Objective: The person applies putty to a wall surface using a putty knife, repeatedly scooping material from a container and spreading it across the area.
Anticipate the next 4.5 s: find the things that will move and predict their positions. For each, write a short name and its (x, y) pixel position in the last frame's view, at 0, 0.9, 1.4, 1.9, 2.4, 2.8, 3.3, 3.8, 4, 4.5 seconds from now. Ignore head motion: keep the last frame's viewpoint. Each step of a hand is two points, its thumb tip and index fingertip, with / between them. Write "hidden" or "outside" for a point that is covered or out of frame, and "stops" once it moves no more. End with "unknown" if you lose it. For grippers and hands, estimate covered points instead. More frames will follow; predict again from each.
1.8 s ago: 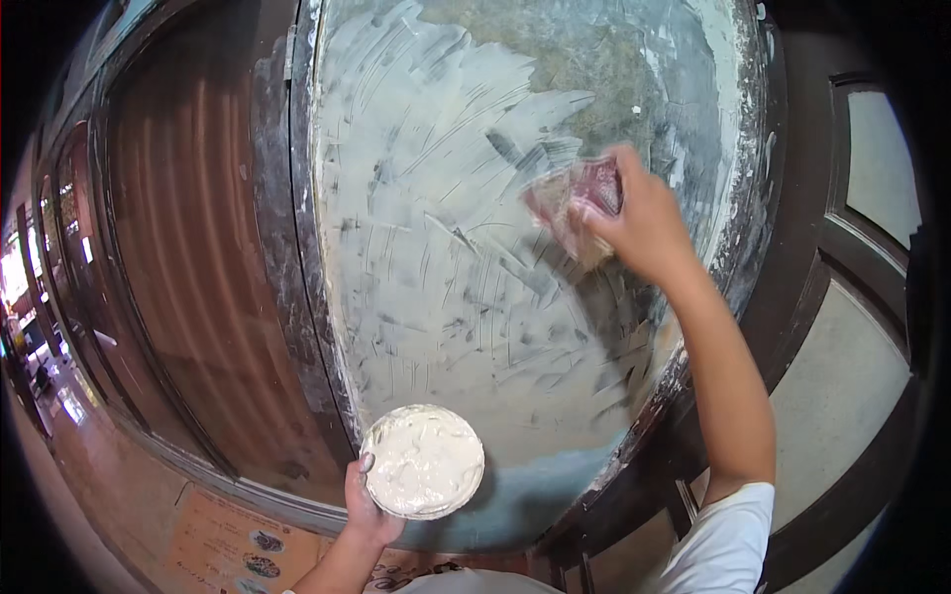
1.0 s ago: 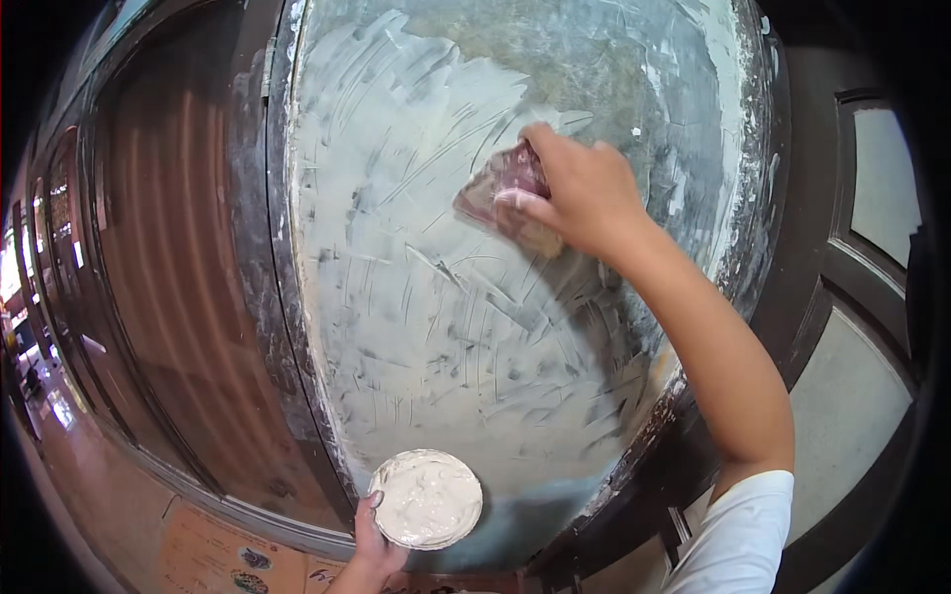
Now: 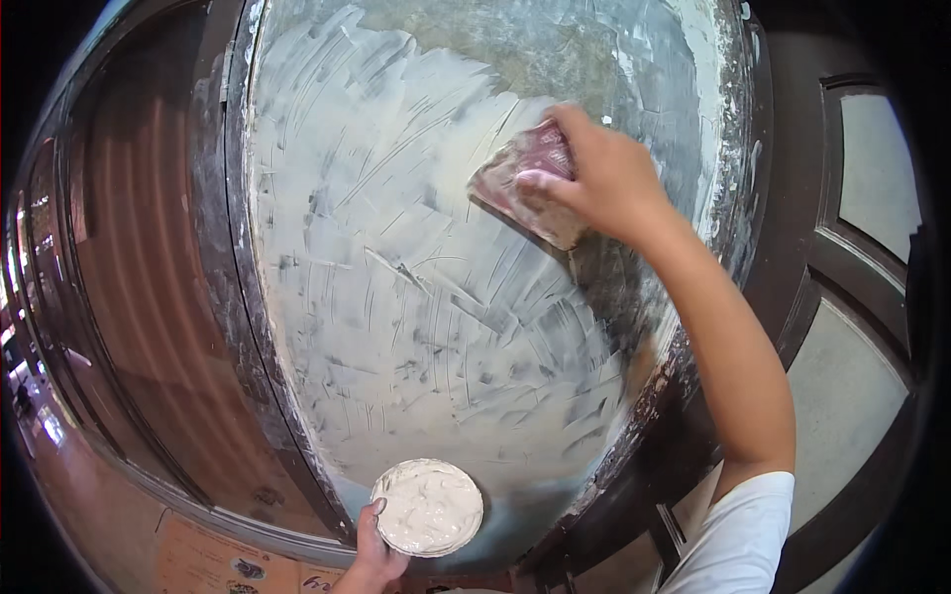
red plastic putty scraper: (529, 181) (572, 180) (608, 131) (590, 108) (480, 200) (420, 186) (430, 103) (466, 26) (353, 91) (467, 220)
round container of putty: (426, 508) (428, 513) (427, 516) (425, 520) (394, 520) (379, 523) (360, 523) (336, 526) (327, 524) (323, 523)
left hand: (379, 500)/(412, 485) (381, 506)/(412, 491) (379, 508)/(411, 493) (376, 513)/(408, 497) (349, 517)/(381, 498) (331, 519)/(363, 500) (311, 519)/(341, 502) (288, 524)/(317, 505) (282, 523)/(303, 507) (276, 516)/(308, 500)
right hand: (533, 162)/(565, 110) (576, 177)/(612, 137) (602, 120)/(644, 95) (586, 93)/(629, 69) (484, 191)/(508, 138) (421, 170)/(447, 112) (427, 94)/(465, 53) (448, 15)/outside (356, 55)/(403, 11) (447, 211)/(509, 159)

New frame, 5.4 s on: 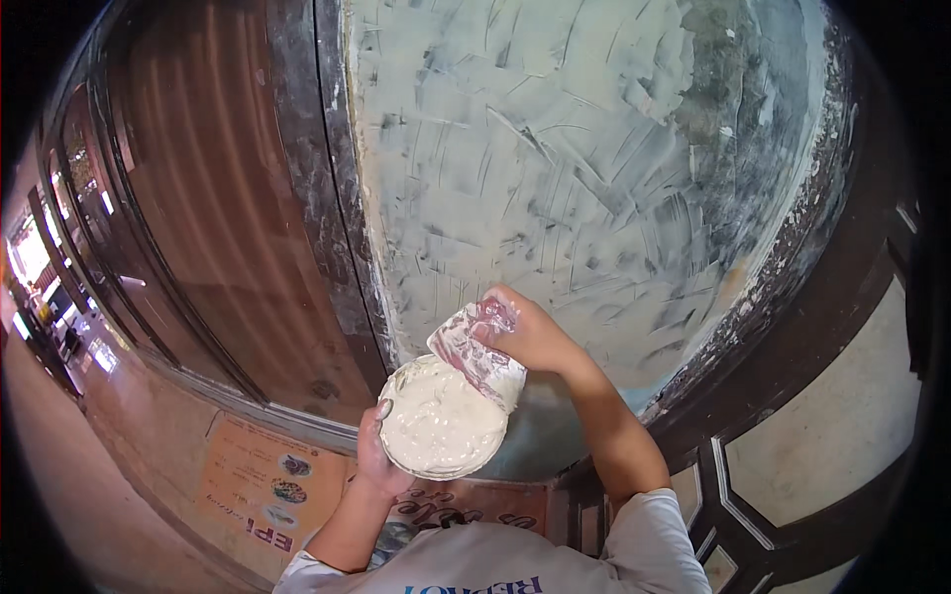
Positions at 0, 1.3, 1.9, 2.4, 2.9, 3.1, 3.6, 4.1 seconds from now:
red plastic putty scraper: (478, 347) (555, 382) (530, 375) (517, 366) (487, 376) (473, 389) (485, 371) (519, 391)
round container of putty: (441, 417) (465, 403) (458, 409) (461, 412) (464, 416) (462, 420) (447, 418) (445, 417)
left hand: (384, 402)/(425, 381) (415, 404)/(442, 380) (406, 408)/(434, 383) (411, 409)/(442, 387) (410, 407)/(440, 388) (406, 408)/(436, 389) (392, 410)/(425, 389) (390, 408)/(422, 390)
right hand: (471, 332)/(480, 314) (553, 368)/(564, 341) (518, 363)/(530, 319) (500, 366)/(512, 323) (470, 378)/(480, 335) (465, 374)/(470, 333) (477, 361)/(492, 319) (525, 393)/(541, 365)

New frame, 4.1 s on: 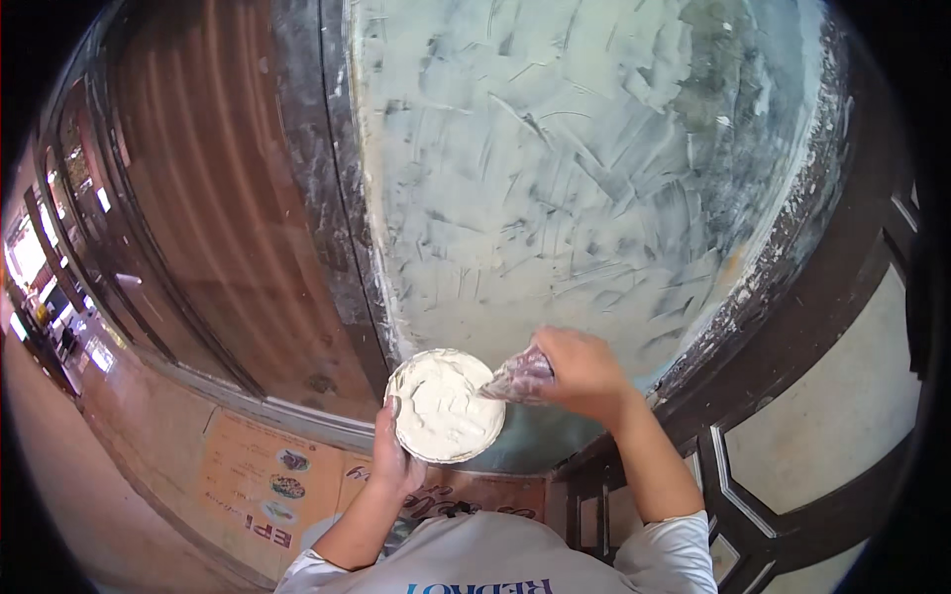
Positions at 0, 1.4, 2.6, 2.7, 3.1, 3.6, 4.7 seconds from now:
red plastic putty scraper: (519, 377) (679, 263) (704, 100) (730, 78) (757, 42) (657, 30) outside
round container of putty: (444, 405) (466, 410) (476, 398) (481, 396) (483, 400) (469, 403) (434, 402)
left hand: (389, 397)/(420, 378) (415, 402)/(445, 385) (430, 387)/(458, 370) (434, 387)/(462, 370) (435, 387)/(463, 371) (421, 392)/(449, 374) (385, 392)/(415, 375)
right hand: (524, 380)/(540, 351) (692, 270)/(712, 248) (742, 87)/(743, 61) (752, 81)/(756, 60) (762, 41)/(768, 23) outside outside

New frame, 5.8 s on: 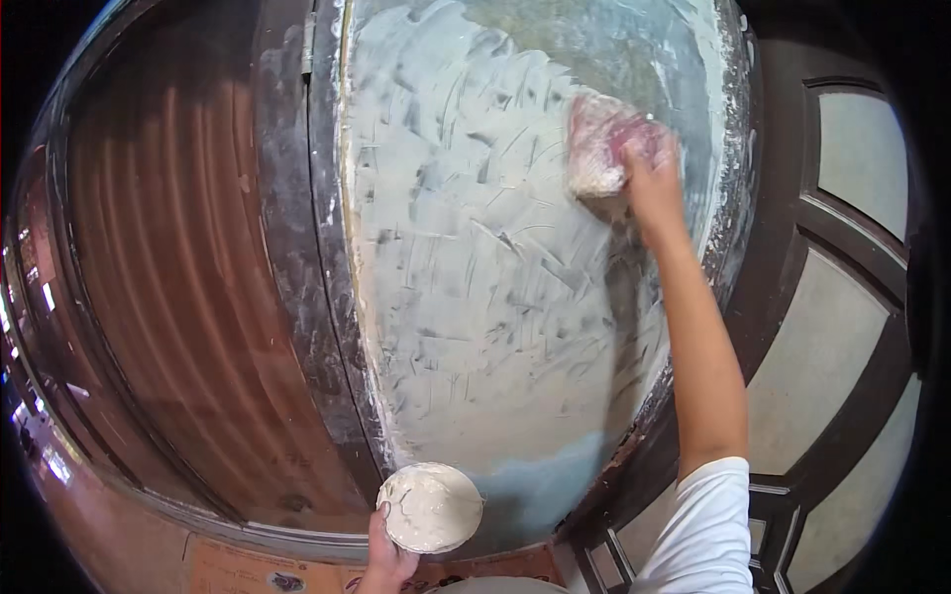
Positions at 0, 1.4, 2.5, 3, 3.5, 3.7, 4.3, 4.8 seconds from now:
red plastic putty scraper: (609, 146) (672, 216) (663, 228) (684, 230) (650, 270) (663, 270) (613, 381) (561, 440)
round container of putty: (429, 508) (480, 511) (510, 505) (510, 503) (509, 500) (510, 503) (500, 496) (499, 474)
left hand: (384, 503)/(411, 487) (435, 508)/(457, 491) (468, 506)/(486, 486) unknown
right hand: (610, 149)/(616, 128) (681, 223)/(690, 212) (678, 229)/(682, 224) (689, 259)/(697, 237) (643, 305)/(640, 287) (665, 303)/(662, 280) (626, 393)/(625, 375) (573, 448)/(566, 433)

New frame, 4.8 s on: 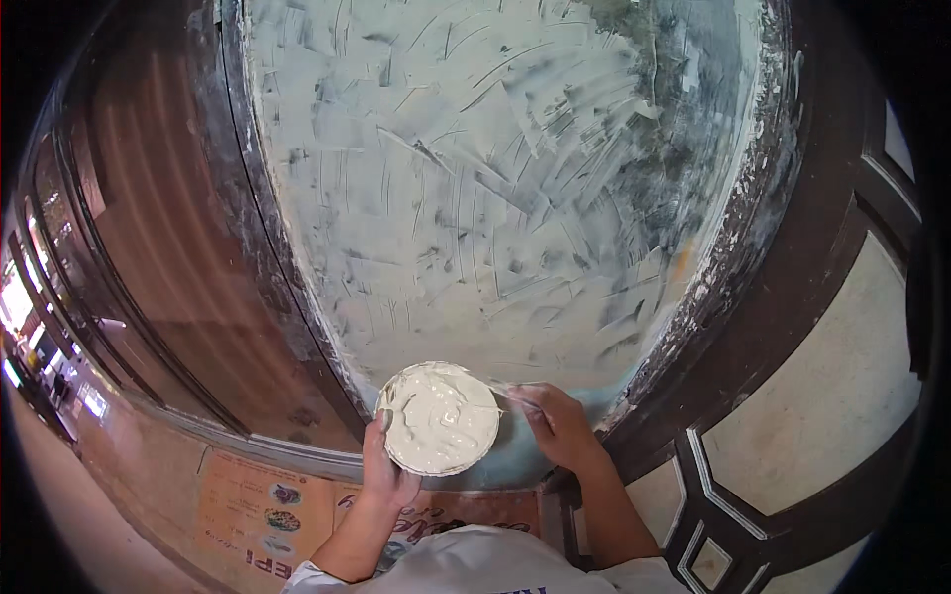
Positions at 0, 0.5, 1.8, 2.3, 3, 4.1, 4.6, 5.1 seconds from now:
red plastic putty scraper: (516, 395) (545, 394) (555, 421) (625, 329) (657, 159) (637, 169) (702, 129) (664, 195)
round container of putty: (437, 419) (441, 425) (471, 438) (455, 434) (422, 413) (462, 428) (491, 446) (490, 454)
left hand: (382, 410)/(414, 391) (385, 421)/(417, 400) (418, 447)/(443, 420) (407, 433)/(434, 410) (370, 408)/(402, 388) (407, 424)/(439, 402) (439, 447)/(466, 420) (441, 455)/(466, 429)
right hand: (530, 408)/(522, 389) (562, 382)/(562, 348) (572, 426)/(579, 410) (644, 330)/(656, 310) (686, 134)/(719, 135) (662, 146)/(693, 133) (701, 125)/(730, 125) (686, 182)/(714, 175)

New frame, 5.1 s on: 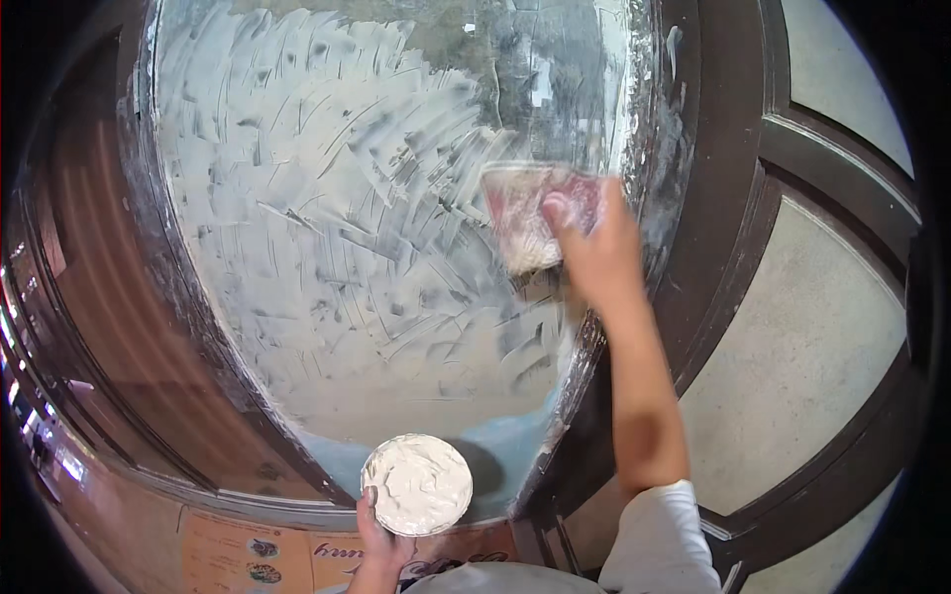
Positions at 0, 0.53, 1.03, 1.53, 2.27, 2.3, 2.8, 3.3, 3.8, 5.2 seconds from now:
red plastic putty scraper: (536, 215) (592, 236) (466, 377) (418, 418) (365, 426) (367, 427) (403, 430) (310, 448) (301, 487) (311, 451)
round container of putty: (418, 486) (369, 486) (343, 468) (328, 466) (319, 459) (319, 459) (300, 456) (266, 440) (288, 447) (298, 449)
left hand: (368, 489)/(393, 464) (318, 486)/(347, 463) (293, 467)/(322, 446) (282, 463)/(308, 444) (271, 461)/(298, 441) (272, 461)/(298, 442) (257, 467)/(277, 443) (235, 466)/(250, 437) (247, 460)/(278, 435) (257, 462)/(282, 438)
right hand: (555, 198)/(593, 183) (602, 241)/(625, 240) (487, 360)/(493, 348) (424, 397)/(427, 393) (376, 439)/(370, 420) (378, 439)/(372, 420) (415, 407)/(405, 397) (340, 449)/(313, 438) (331, 492)/(302, 491) (333, 458)/(311, 458)

